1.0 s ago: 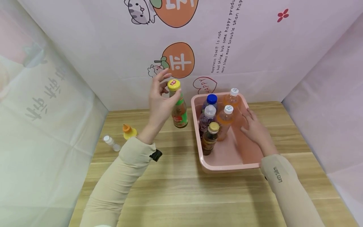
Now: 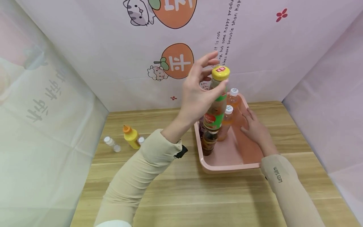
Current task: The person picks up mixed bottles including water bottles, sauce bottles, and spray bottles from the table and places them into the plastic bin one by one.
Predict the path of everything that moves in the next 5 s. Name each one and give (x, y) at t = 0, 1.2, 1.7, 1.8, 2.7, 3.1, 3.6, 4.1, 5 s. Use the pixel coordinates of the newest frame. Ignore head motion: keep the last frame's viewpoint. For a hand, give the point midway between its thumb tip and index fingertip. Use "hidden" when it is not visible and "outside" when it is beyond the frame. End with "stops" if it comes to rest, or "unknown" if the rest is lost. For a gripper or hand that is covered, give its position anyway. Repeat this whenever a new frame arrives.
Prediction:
green-labeled sauce bottle with yellow cap: (216, 102) (232, 132) (229, 135) (229, 136) (236, 132) (234, 131) (234, 131) (234, 130) (227, 137)
left hand: (226, 68) (248, 111) (244, 117) (245, 118) (245, 123) (241, 124) (241, 125) (243, 126) (245, 123)

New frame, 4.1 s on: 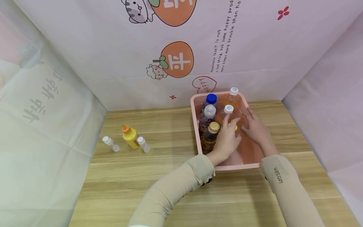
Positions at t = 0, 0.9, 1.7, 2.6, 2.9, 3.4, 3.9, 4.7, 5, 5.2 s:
green-labeled sauce bottle with yellow cap: (235, 130) (228, 138) stops
left hand: (243, 126) (246, 123) (207, 108) (143, 102) (130, 107) (123, 114) (123, 121) (127, 125) stops

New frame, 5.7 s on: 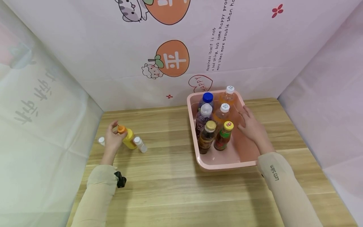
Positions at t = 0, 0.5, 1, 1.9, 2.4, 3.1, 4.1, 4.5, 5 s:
yellow squeeze bottle with orange nozzle: (128, 137) (127, 138) (124, 136) (129, 119) (148, 116) (176, 121) (212, 140) (215, 147) (214, 153)
left hand: (125, 127) (123, 127) (118, 125) (122, 103) (142, 99) (176, 104) (222, 126) (226, 136) (225, 145)

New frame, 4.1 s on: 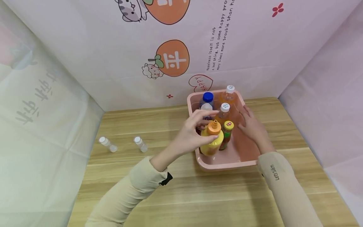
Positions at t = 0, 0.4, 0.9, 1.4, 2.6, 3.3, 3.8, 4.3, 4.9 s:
yellow squeeze bottle with orange nozzle: (212, 139) (215, 146) (214, 153) (214, 155) (212, 156) stops
left hand: (221, 126) (226, 136) (225, 145) (225, 150) (221, 149) (223, 144) (201, 130) (169, 123) (146, 125)

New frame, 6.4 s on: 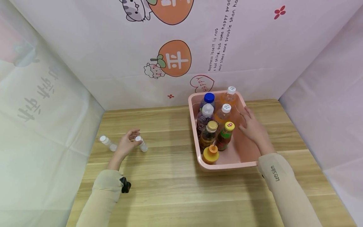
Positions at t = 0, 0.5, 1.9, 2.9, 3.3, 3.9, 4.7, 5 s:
small clear bottle with white cap: (142, 144) (144, 143) (171, 123) (213, 134) (225, 143) (230, 149) stops
left hand: (144, 135) (145, 133) (172, 109) (228, 124) (240, 134) (245, 141) (240, 148) (240, 151)

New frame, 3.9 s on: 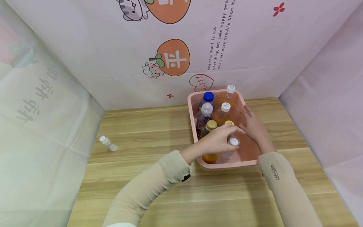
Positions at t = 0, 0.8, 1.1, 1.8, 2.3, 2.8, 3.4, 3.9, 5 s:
small clear bottle with white cap: (230, 148) (228, 150) (229, 150) hidden hidden hidden hidden hidden (222, 150)
left hand: (245, 140) (239, 148) (239, 150) (237, 149) (234, 150) (235, 151) (242, 149) (243, 141) (159, 104)

